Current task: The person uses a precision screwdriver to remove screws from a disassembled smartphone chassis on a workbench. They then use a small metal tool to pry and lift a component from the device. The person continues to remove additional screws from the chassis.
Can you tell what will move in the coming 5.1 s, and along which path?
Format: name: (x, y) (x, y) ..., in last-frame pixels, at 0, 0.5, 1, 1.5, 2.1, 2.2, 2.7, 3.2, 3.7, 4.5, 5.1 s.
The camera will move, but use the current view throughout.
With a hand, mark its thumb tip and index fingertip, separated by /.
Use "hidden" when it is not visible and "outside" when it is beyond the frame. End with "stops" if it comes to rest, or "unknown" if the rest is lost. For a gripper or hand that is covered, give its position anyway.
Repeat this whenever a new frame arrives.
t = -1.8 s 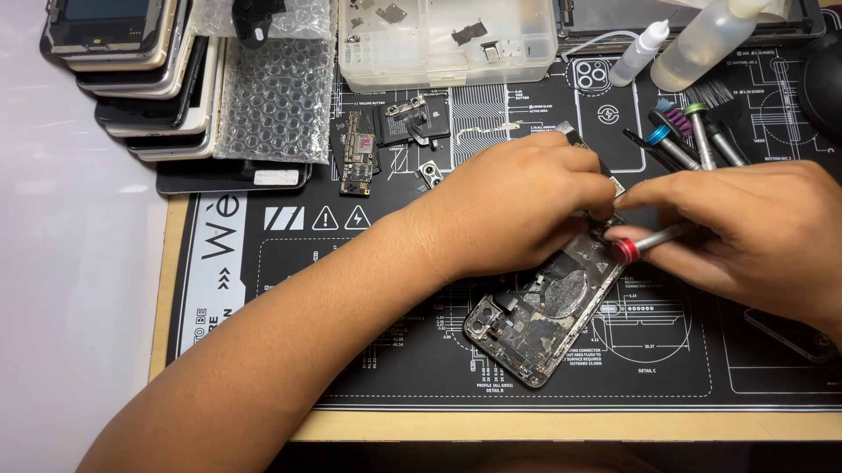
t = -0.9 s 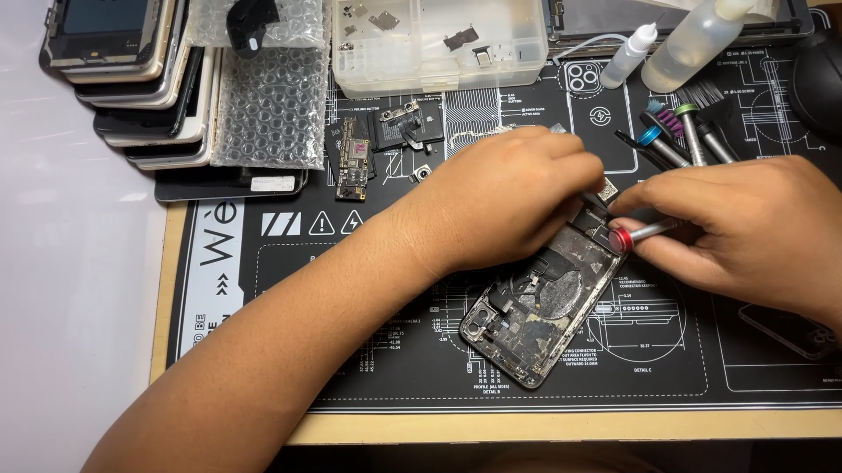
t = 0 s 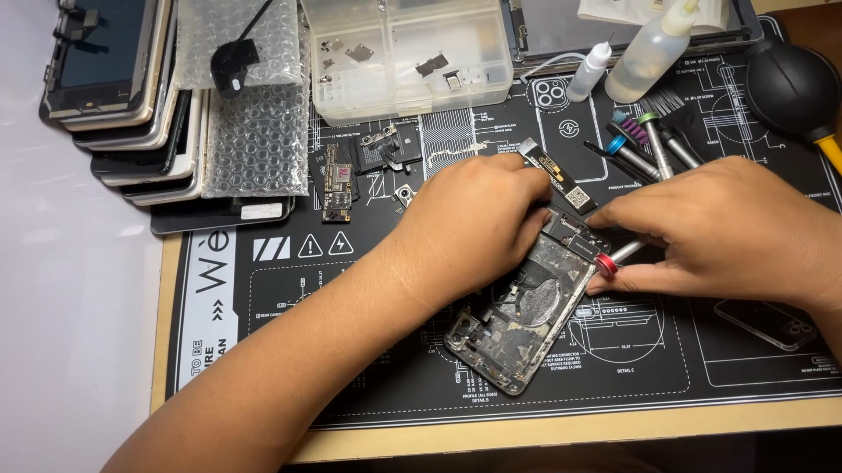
open smartphone chassis: (529, 302) (516, 302) (512, 301) (498, 298) (489, 311) (487, 311) (486, 309) (485, 307) (484, 308) (495, 303) (483, 309)
red-capped precision screwdriver: (638, 246) (622, 256) (618, 261) (606, 284) (609, 295) (609, 295) (628, 252) (737, 212) (674, 247) (719, 210) (671, 158)
left hand: (544, 215)/(527, 209) (536, 225)/(528, 202) (525, 228)/(513, 239) (521, 237)/(531, 217) (528, 253)/(543, 228) (523, 254)/(542, 230) (526, 254)/(539, 230) (522, 257)/(512, 221) (523, 257)/(503, 230) (477, 267)/(505, 266) (542, 305)/(531, 244)
right hand: (607, 285)/(600, 224) (582, 298)/(587, 236) (564, 303)/(586, 241) (548, 318)/(602, 269) (575, 319)/(575, 267) (578, 318)/(575, 268) (601, 260)/(588, 246) (762, 215)/(673, 215) (647, 249)/(631, 244) (709, 218)/(688, 193) (643, 160)/(654, 145)

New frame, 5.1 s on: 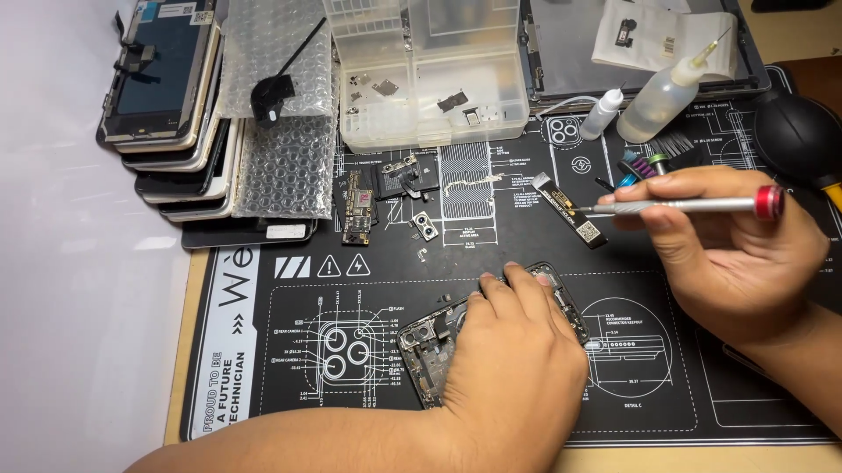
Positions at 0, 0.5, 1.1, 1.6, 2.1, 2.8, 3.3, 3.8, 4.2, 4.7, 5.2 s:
open smartphone chassis: (492, 339) (493, 338) (493, 341) (499, 337) (509, 331) stops
red-capped precision screwdriver: (678, 206) (687, 184) (682, 188) (677, 193) (675, 195) (670, 195) (662, 202) (659, 206) (651, 213) (630, 219) (628, 211)
left hand: (550, 338)/(541, 278) (560, 348)/(543, 279) (559, 357)/(544, 275) (577, 352)/(552, 276) (583, 358)/(566, 269) (566, 341)/(565, 269) (559, 335)/(567, 266) (561, 344)/(564, 270) (560, 344)/(563, 272) (559, 337)/(562, 272) (573, 339)/(561, 272)
right hand: (650, 206)/(661, 193) (653, 191)/(712, 108) (658, 193)/(740, 132) (655, 202)/(738, 135) (658, 203)/(746, 143) (649, 212)/(728, 152) (642, 217)/(708, 161) (635, 221)/(696, 162) (627, 227)/(680, 167) (624, 229)/(671, 177) (632, 221)/(674, 168)

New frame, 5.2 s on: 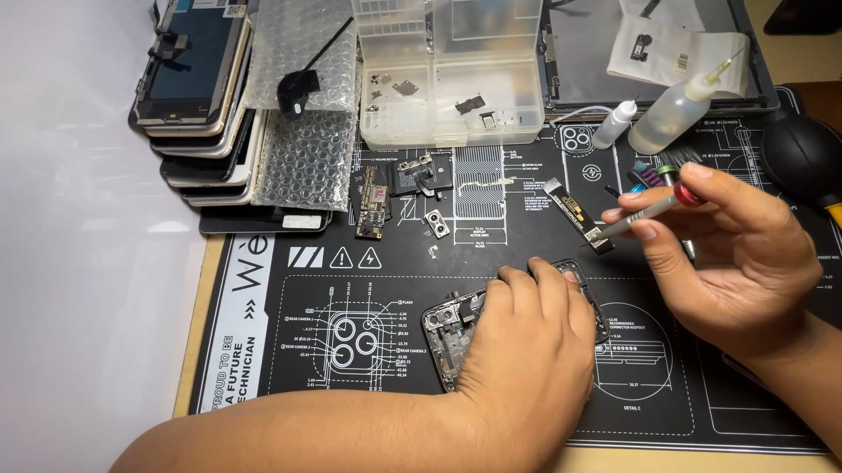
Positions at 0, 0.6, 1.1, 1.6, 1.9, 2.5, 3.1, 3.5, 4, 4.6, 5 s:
red-capped precision screwdriver: (638, 217) (657, 207) (671, 194) (627, 221) stops
green-capped precision screwdriver: (684, 227) (684, 227) (684, 227) (684, 227) (684, 227) (681, 206) (730, 188) (691, 188) (640, 191) (654, 203) (696, 216)
left hand: (577, 340)/(567, 275) (590, 359)/(567, 278) (586, 360)/(567, 280) (586, 357)/(570, 278) (584, 357)/(565, 278) (584, 358)/(567, 279) (591, 361)/(566, 283) (589, 359)/(567, 273) (569, 322)/(564, 299) (564, 378)/(559, 296) (560, 367)/(557, 293)
right hand: (640, 227)/(684, 178) (653, 220)/(711, 172) (656, 194)/(671, 172) (609, 229)/(608, 213) (712, 187)/(701, 169) (681, 218)/(696, 232) (702, 195)/(757, 171) (644, 206)/(816, 122) (610, 214)/(691, 149) (618, 221)/(708, 167) (673, 235)/(796, 186)

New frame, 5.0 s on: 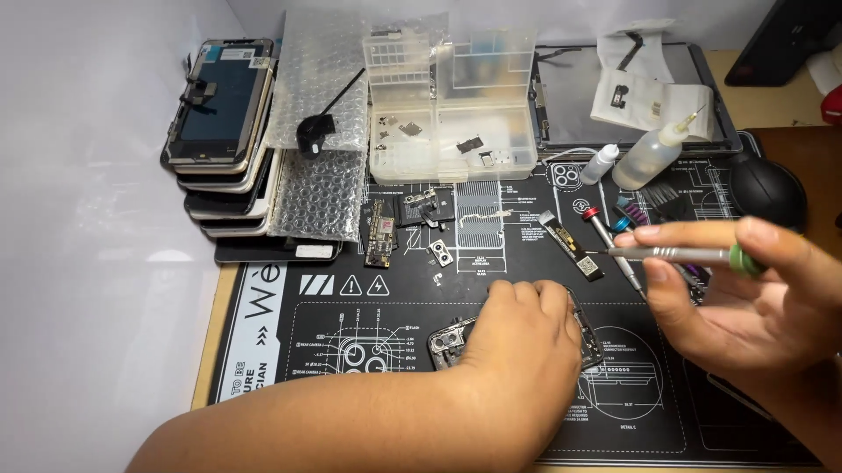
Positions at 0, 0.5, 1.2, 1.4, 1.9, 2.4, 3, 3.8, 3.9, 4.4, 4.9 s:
green-capped precision screwdriver: hidden (521, 168) (522, 164) (535, 165) (565, 180) (560, 180) (555, 185) (560, 184) (562, 184) (636, 188) (665, 287)
left hand: (559, 387)/(554, 318) (572, 367)/(563, 308) (573, 366)/(564, 309) (573, 367)/(567, 304) (571, 365)/(567, 299) (571, 368)/(566, 300) (571, 370)/(566, 299) (568, 367)/(565, 298) (569, 365)/(566, 297) (563, 376)/(565, 293) (557, 377)/(566, 290)
right hand: (656, 265)/(750, 227) (547, 176)/(584, 131) (538, 175)/(570, 132) (551, 174)/(589, 128) (558, 187)/(598, 126) (556, 184)/(592, 126) (553, 183)/(589, 124) (556, 183)/(587, 124) (558, 183)/(591, 124) (593, 189)/(657, 128) (646, 307)/(703, 268)

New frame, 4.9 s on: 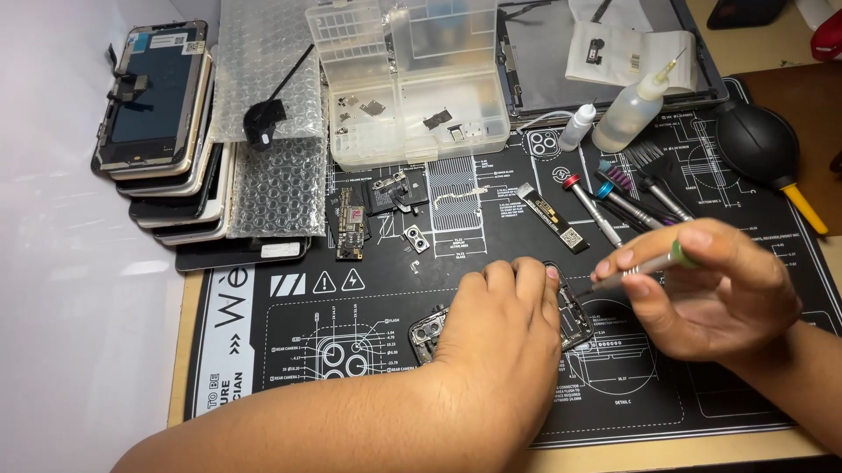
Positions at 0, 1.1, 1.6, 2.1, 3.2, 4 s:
green-capped precision screwdriver: (631, 273) (618, 268) (619, 279) (616, 282) (609, 298) (605, 300)
right hand: (634, 278)/(693, 232) (618, 272)/(654, 219) (593, 291)/(643, 252) (593, 295)/(638, 257) (599, 308)/(629, 288) (605, 309)/(630, 295)

